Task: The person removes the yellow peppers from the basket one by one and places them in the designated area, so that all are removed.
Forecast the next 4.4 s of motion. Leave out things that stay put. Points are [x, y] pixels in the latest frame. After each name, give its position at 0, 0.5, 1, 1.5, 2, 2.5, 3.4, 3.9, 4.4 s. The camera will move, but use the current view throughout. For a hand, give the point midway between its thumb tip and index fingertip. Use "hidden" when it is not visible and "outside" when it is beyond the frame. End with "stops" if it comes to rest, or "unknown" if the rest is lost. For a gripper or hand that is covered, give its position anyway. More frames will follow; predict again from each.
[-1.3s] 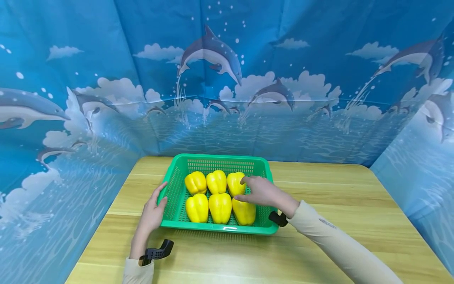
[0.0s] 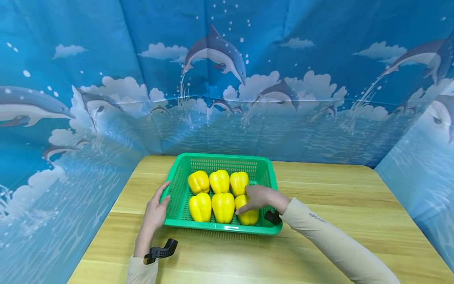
yellow bell pepper: [247, 210] [246, 210] [246, 210] [246, 209] [250, 205] [250, 199] [250, 193] [248, 183] [255, 172]
right hand: [248, 201] [247, 204] [247, 203] [247, 200] [251, 194] [252, 193] [252, 185] [252, 176] [261, 165]

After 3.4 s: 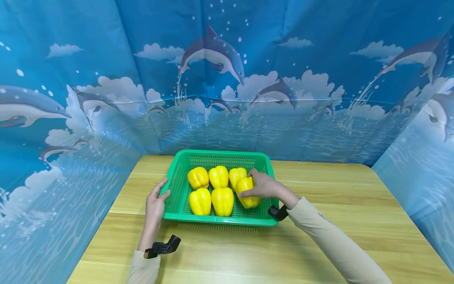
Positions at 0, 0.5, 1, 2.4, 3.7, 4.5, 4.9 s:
yellow bell pepper: [248, 192] [246, 183] [254, 171] [290, 164] [290, 177] stops
right hand: [250, 185] [250, 175] [259, 164] [296, 157] [298, 169] stops

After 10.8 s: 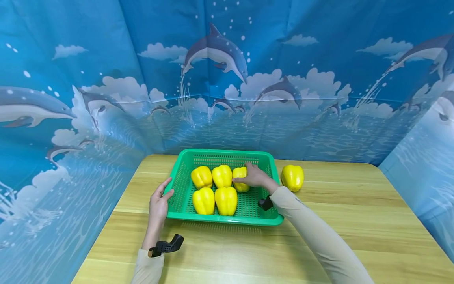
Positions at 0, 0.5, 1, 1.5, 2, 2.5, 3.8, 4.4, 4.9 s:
yellow bell pepper: [241, 179] [241, 179] [241, 179] [241, 179] [241, 179] [241, 179] [246, 166] [252, 162] [267, 160]
right hand: [246, 171] [246, 171] [247, 170] [247, 170] [247, 170] [247, 170] [253, 159] [258, 156] [273, 155]

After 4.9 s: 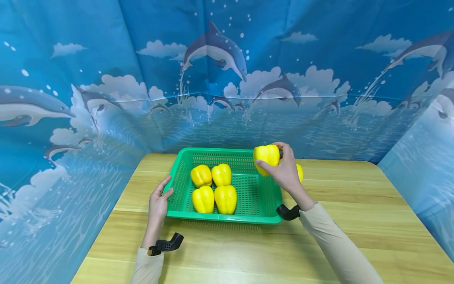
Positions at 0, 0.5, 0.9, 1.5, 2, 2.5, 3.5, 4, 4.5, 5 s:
yellow bell pepper: [267, 159] [286, 158] [298, 160] [314, 166] [317, 170] [316, 176] stops
right hand: [273, 153] [292, 152] [305, 154] [322, 158] [327, 164] [326, 169] [326, 170] [326, 170] [330, 161] [302, 148]

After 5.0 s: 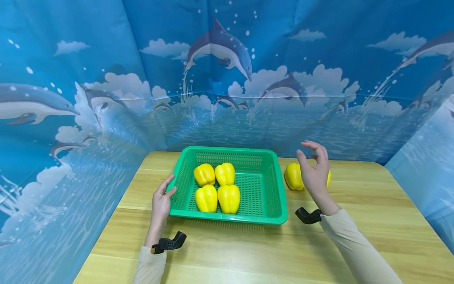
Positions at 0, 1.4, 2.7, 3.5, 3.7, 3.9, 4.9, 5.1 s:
right hand: [307, 149] [231, 179] [229, 193] stops

